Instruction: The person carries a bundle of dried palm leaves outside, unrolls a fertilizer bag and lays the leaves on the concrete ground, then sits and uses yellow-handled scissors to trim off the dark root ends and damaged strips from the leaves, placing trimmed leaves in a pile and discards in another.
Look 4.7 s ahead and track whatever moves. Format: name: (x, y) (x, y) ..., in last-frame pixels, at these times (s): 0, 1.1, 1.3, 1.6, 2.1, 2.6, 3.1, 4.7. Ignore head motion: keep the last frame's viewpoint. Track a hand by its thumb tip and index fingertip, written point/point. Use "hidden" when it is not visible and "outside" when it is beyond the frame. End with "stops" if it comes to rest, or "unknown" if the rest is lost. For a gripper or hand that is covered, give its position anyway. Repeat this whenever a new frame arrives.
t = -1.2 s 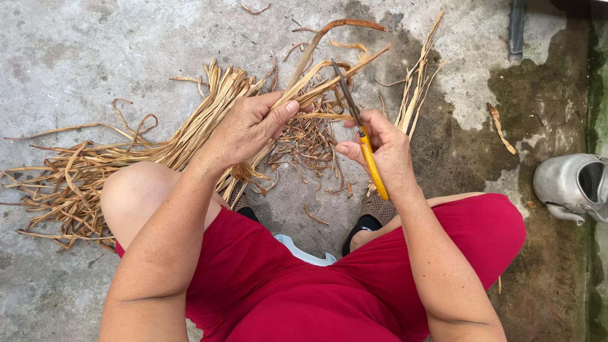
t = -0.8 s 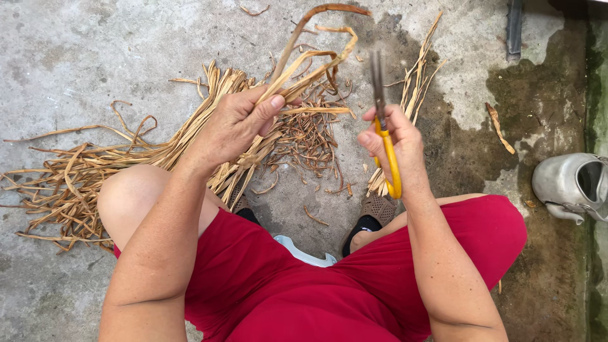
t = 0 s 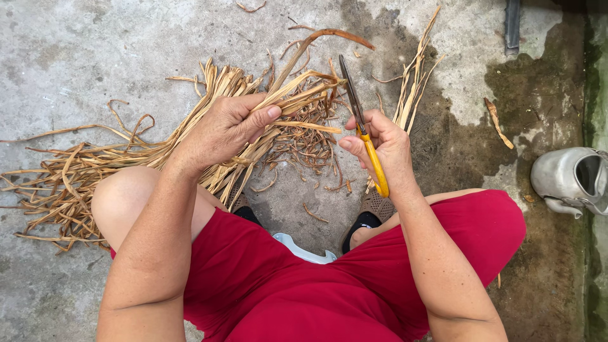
yellow-handled scissors: (363, 131) (358, 139) (364, 130) (381, 124) (322, 157) (321, 158) (321, 152) (335, 138)
small bunch of dried palm leaves: (258, 110) (263, 144) (254, 135) (210, 113) (202, 108) (216, 113) (210, 112) (162, 127)
left hand: (278, 108)/(279, 122) (283, 145)/(290, 156) (273, 136)/(285, 148) (227, 99)/(247, 106) (215, 88)/(235, 98) (235, 97)/(251, 113) (231, 99)/(247, 109) (106, 36)/(144, 46)
right hand: (339, 141)/(350, 127) (334, 161)/(342, 128) (342, 139)/(347, 129) (374, 128)/(360, 118) (312, 163)/(303, 159) (320, 153)/(307, 165) (324, 145)/(311, 164) (333, 125)/(320, 144)

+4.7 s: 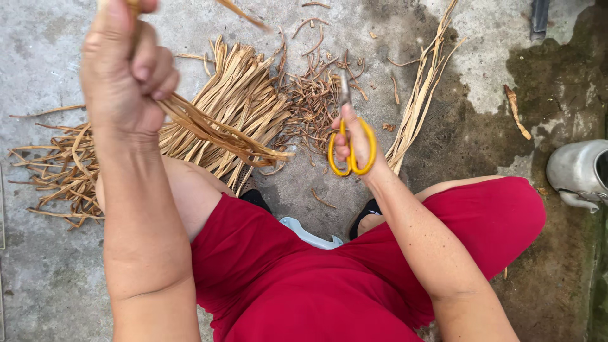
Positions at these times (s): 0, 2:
yellow-handled scissors: (348, 122) outside
right hand: (347, 107)/(333, 127) outside

